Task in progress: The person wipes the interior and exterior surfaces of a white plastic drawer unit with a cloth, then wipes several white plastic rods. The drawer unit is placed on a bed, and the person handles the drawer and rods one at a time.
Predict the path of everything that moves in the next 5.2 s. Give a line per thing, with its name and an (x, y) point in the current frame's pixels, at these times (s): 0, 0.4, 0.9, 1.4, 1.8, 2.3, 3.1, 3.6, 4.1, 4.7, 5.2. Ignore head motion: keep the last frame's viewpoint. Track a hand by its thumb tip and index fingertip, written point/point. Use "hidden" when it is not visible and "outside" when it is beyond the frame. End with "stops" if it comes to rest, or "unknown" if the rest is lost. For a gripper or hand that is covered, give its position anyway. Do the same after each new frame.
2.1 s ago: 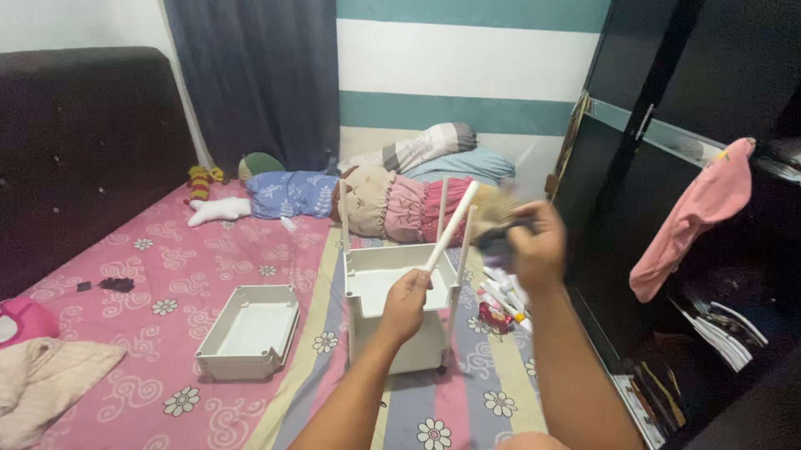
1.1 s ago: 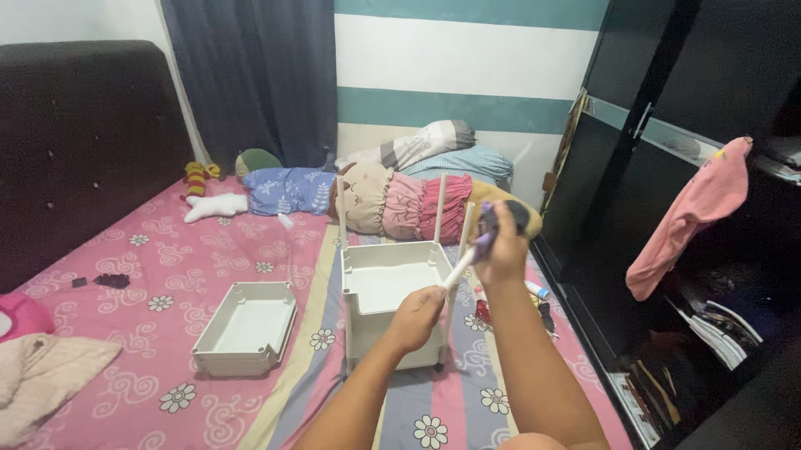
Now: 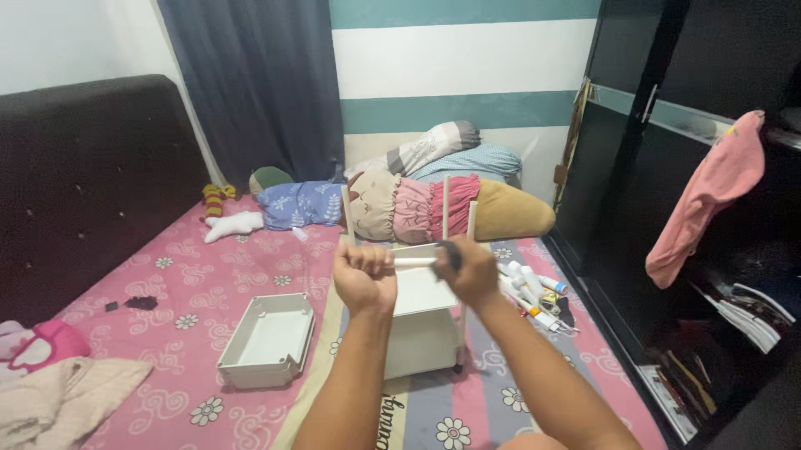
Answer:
white plastic rod: (411, 262) (405, 262) (381, 267) (283, 281) (264, 300) (244, 320) (274, 329) stops
white plastic rod: (471, 233) (471, 233) (471, 233) (471, 233) (471, 233) (471, 233) (461, 234) (460, 257) (465, 262) (451, 259) (462, 248)
dark grey, beige and purple cloth: (448, 256) (454, 252) (414, 257) (324, 280) (292, 262) (292, 276) (433, 260) (468, 279) (418, 284) stops
white plastic drawer unit: (413, 309) (413, 309) (413, 309) (413, 309) (413, 309) (413, 309) (393, 299) (406, 317) (407, 320) (401, 314) (401, 314)
left hand: (339, 242)/(353, 270) (329, 247)/(342, 270) (312, 253)/(326, 278) (199, 272)/(208, 292) (230, 316)/(234, 326) (237, 335)/(235, 336) (362, 285)/(333, 270) (362, 289)/(355, 271) (387, 284)/(386, 281) (423, 315)/(408, 311) (428, 322)/(411, 301)
right hand: (439, 249)/(444, 246) (446, 242)/(455, 241) (410, 250)/(420, 249) (326, 293)/(330, 275) (294, 265)/(298, 258) (294, 282)/(298, 281) (432, 261)/(444, 253) (454, 281)/(460, 273) (407, 294)/(416, 267) (440, 270)/(440, 276) (450, 260)/(457, 270)

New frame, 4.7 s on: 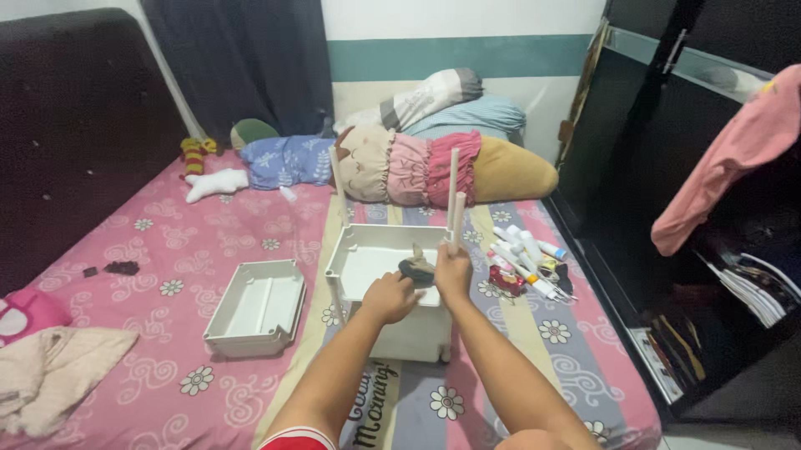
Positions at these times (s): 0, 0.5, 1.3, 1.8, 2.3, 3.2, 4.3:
white plastic rod: (456, 233) (469, 219) (469, 227) (472, 222) (478, 205) (377, 223) (495, 269)
dark grey, beige and purple cloth: (418, 269) (418, 269) (418, 269) (418, 269) (418, 269) (412, 268) (483, 285)
left hand: (424, 295)/(409, 288) (430, 301)/(413, 276) (430, 306)/(413, 281) (432, 305)/(414, 280) (431, 304)/(414, 276) (363, 249)/(370, 259) (463, 308)/(470, 316)
right hand: (444, 244)/(444, 250) (455, 232)/(463, 243) (458, 230)/(458, 253) (458, 233)/(462, 245) (466, 214)/(465, 243) (413, 256)/(419, 228) (491, 260)/(488, 256)

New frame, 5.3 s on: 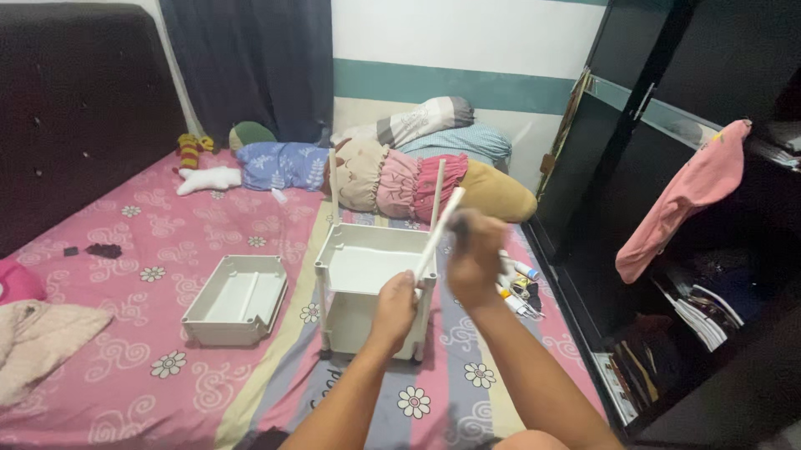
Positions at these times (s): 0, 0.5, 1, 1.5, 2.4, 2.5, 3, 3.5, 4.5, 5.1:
white plastic rod: (433, 241) (440, 234) (456, 250) (453, 260) (448, 241) (446, 233) (447, 239) (446, 239) (454, 246) (453, 261)
dark grey, beige and purple cloth: (461, 230) (435, 238) (451, 244) (474, 217) (461, 246) (453, 251) (465, 217) (413, 260) (434, 256) (476, 228)
left hand: (409, 273)/(419, 289) (416, 277)/(424, 292) (423, 286)/(429, 306) (427, 287)/(433, 308) (413, 267)/(414, 287) (413, 266)/(415, 286) (416, 266)/(421, 286) (413, 268)/(420, 282) (411, 277)/(415, 296) (429, 282)/(429, 280)
right hand: (453, 240)/(456, 219) (461, 248)/(448, 226) (436, 244)/(441, 246) (461, 231)/(454, 239) (454, 247)/(460, 243) (443, 257)/(457, 240) (448, 214)/(449, 216) (415, 252)/(427, 252) (432, 251)/(449, 245) (459, 229)/(477, 229)

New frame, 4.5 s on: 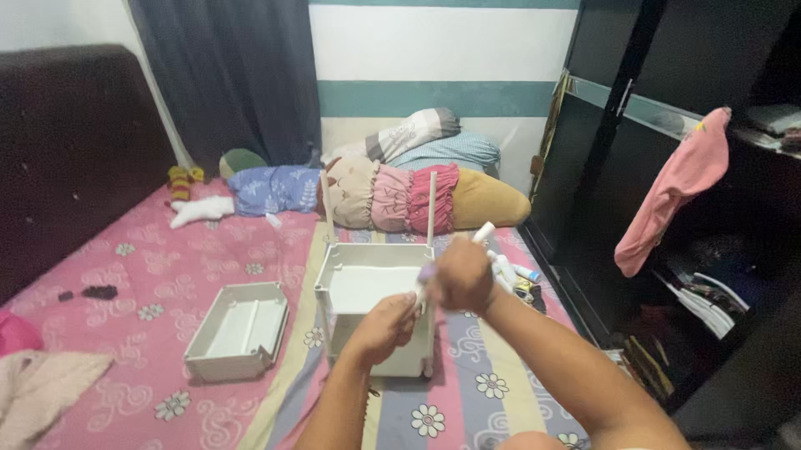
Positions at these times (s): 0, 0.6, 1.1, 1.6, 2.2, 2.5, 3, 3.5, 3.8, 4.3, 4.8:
white plastic rod: (451, 262) (451, 277) (444, 260) (444, 251) (411, 266) (409, 271) (419, 275) (448, 287) (450, 258) (452, 265) (461, 276)
dark grey, beige and purple cloth: (432, 274) (472, 243) (537, 208) (452, 250) (456, 248) (432, 258) (471, 258) (488, 260) (434, 276) (453, 268) (492, 247)
left hand: (410, 296)/(415, 316) (428, 300)/(428, 298) (414, 291)/(419, 297) (424, 292)/(433, 301) (362, 246)/(363, 266) (348, 262)/(350, 287) (335, 271)/(345, 298) (419, 302)/(415, 310) (422, 286)/(423, 308) (427, 291)/(426, 309) (437, 298)/(438, 310)
right hand: (429, 269)/(446, 262) (455, 245)/(473, 244) (534, 199)/(535, 202) (448, 231)/(450, 225) (443, 245)/(453, 250) (422, 253)/(429, 257) (480, 242)/(474, 246) (512, 246)/(504, 246) (473, 271)/(451, 260) (463, 274)/(474, 263) (505, 237)/(489, 232)

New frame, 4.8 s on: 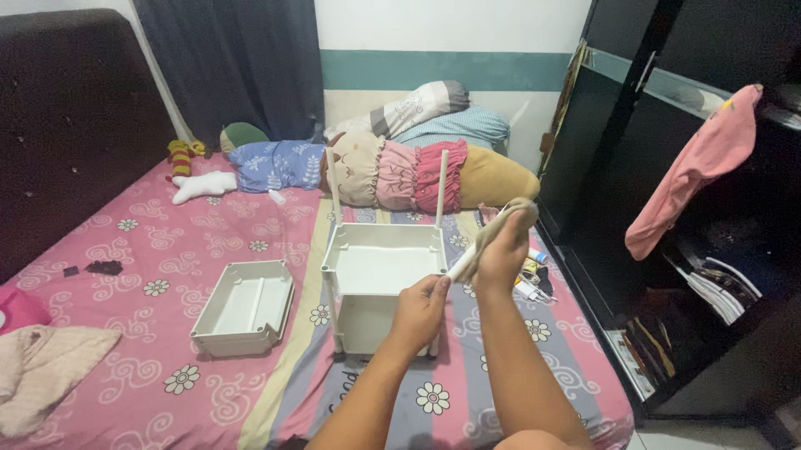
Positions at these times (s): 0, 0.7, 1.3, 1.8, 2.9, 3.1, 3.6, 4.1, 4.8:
white plastic rod: (471, 255) (471, 249) (473, 252) (473, 245) (423, 228) (458, 223) (438, 234) (408, 235) (424, 226)
dark grey, beige and purple cloth: (503, 225) (496, 234) (475, 245) (473, 229) (508, 217) (410, 238) (418, 237) (447, 244) (400, 268)
left hand: (446, 279)/(446, 290) (441, 277)/(446, 288) (445, 276)/(446, 294) (440, 271)/(440, 291) (329, 201)/(347, 222) (364, 204)/(381, 217) (349, 212)/(362, 236) (324, 209)/(339, 232) (330, 203)/(342, 225)
right hand: (518, 214)/(501, 209) (511, 230)/(503, 221) (502, 206)/(487, 221) (489, 203)/(480, 214) (509, 196)/(505, 201) (412, 230)/(409, 221) (410, 232)/(419, 226) (427, 227)/(442, 228) (387, 232)/(385, 214)

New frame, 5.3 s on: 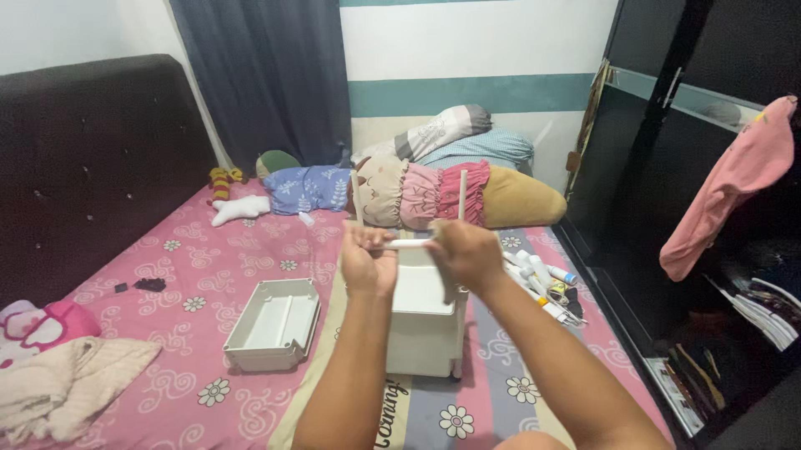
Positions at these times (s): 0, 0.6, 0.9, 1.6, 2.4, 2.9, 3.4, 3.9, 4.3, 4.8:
white plastic rod: (417, 244) (435, 217) (469, 246) (465, 256) (458, 267) (448, 263) (450, 269) (457, 261) (482, 258) (483, 265)
dark grey, beige and purple cloth: (443, 260) (491, 229) (476, 236) (488, 228) (462, 249) (454, 242) (471, 245) (523, 222) (490, 248) (492, 254)
left hand: (345, 222)/(356, 244) (431, 244)/(438, 243) (458, 280)/(460, 279) (451, 279)/(447, 280) (443, 280)/(441, 281) (437, 279)/(432, 273) (435, 284)/(431, 275) (434, 268)/(436, 298) (472, 281)/(477, 293) (467, 292)/(466, 301)
right hand: (424, 244)/(441, 231) (535, 223)/(524, 216) (477, 216)/(492, 207) (479, 225)/(488, 216) (460, 237)/(469, 239) (449, 254)/(446, 239) (461, 240)/(474, 239) (520, 226)/(533, 214) (488, 239)/(507, 239) (493, 229)/(501, 227)

